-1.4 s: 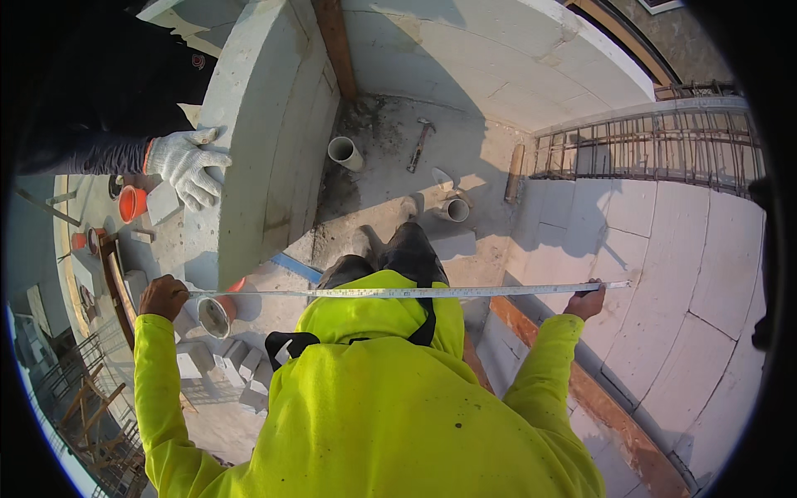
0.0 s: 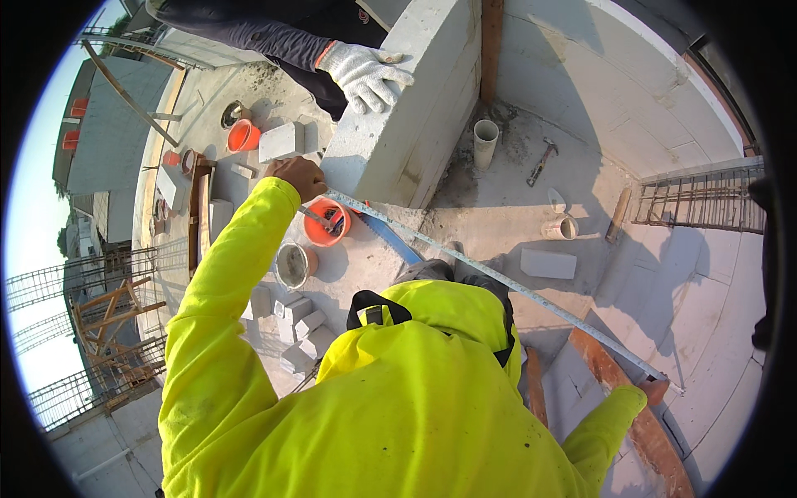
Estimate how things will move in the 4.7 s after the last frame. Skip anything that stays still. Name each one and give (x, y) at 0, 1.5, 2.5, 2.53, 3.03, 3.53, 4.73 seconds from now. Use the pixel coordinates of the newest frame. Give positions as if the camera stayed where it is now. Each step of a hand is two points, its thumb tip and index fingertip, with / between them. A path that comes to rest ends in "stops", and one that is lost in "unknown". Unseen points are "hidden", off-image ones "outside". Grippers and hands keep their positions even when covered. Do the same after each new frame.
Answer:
tape measure: (479, 266) (493, 261) (354, 291) (354, 292) (374, 295) (377, 281) hidden
left hand: (319, 188)/(313, 187) (331, 186)/(322, 180) (366, 285)/(355, 285) (363, 285)/(355, 287) (376, 286)/(371, 296) (387, 280)/(373, 279) (384, 315)/(373, 307)
right hand: (653, 380)/(662, 376) (658, 369)/(659, 370) (465, 212)/(467, 203) (465, 187)/(468, 176) (436, 67)/(441, 56) (465, 48)/(471, 43) (503, 150)/(509, 146)

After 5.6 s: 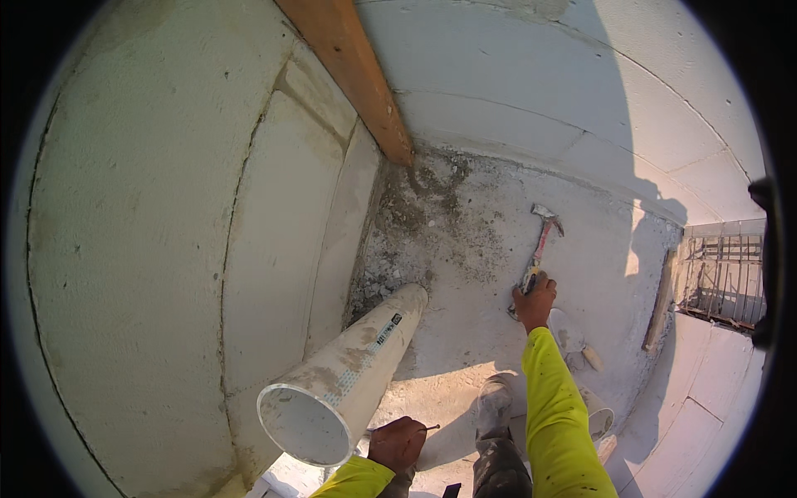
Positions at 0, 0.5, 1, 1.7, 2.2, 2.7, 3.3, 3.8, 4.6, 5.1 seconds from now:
claw hammer with red handle: (539, 251) (534, 386) hidden (567, 319) (537, 217) (628, 359) hidden hidden hidden hidden
metal nail: (430, 428) outside outside (373, 67) (342, 27) (346, 74) outside outside (116, 490) hidden
left hand: (423, 435)/(423, 431) outside outside (362, 70)/(378, 71) (322, 35)/(345, 36) (326, 73)/(333, 72) outside outside (118, 493)/(120, 495) unknown
right hand: (515, 289)/(538, 271) (521, 438)/(537, 424) outside (566, 345)/(582, 309) (541, 256)/(561, 223) (612, 409)/(623, 365) unknown

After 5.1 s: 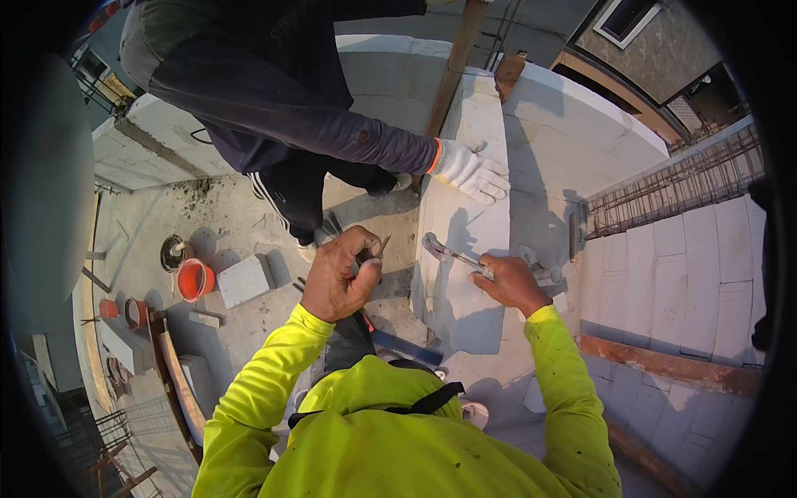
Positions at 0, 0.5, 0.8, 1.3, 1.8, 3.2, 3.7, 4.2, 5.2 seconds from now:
claw hammer with red handle: (458, 258) (459, 270) (463, 265) (389, 249) (393, 246) (397, 222) (401, 213) (402, 229) (402, 215)
metal nail: (382, 247) (419, 123) (383, 109) (386, 188) hidden (417, 197) stops
left hand: (369, 264)/(365, 256) (414, 133)/(410, 131) (381, 121)/(381, 122) (385, 191)/(386, 192) (413, 202)/(414, 205) (417, 193)/(418, 193) stops
right hand: (475, 279)/(483, 268) (473, 289)/(484, 283) (471, 286)/(483, 284) (375, 265)/(388, 265) (375, 248)/(379, 251) (381, 214)/(385, 216) (382, 211)/(389, 210) (390, 212)/(391, 213) (391, 208)/(392, 208)

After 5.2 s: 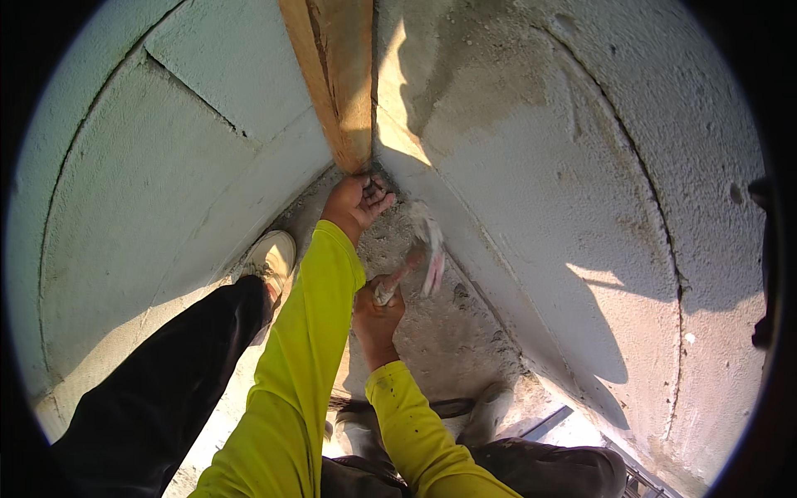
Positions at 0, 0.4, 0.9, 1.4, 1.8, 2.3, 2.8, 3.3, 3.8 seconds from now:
claw hammer with red handle: (401, 274) (396, 248) (395, 260) (403, 280) (397, 275) (397, 313) (395, 264) (367, 243) (432, 332)
left hand: (366, 176)/(371, 175) (369, 178)/(373, 178) (367, 176)/(372, 174) (365, 176)/(373, 181) (361, 129)/(330, 133) (363, 134)/(330, 125) (368, 133)/(341, 128) stops
right hand: (365, 282)/(368, 284) (366, 284)/(373, 285) (367, 284)/(370, 285) (359, 303)/(368, 297) (348, 292)/(356, 300) (350, 272)/(353, 283) (349, 269)/(354, 281) (340, 265)/(344, 272) (357, 274)/(359, 286)

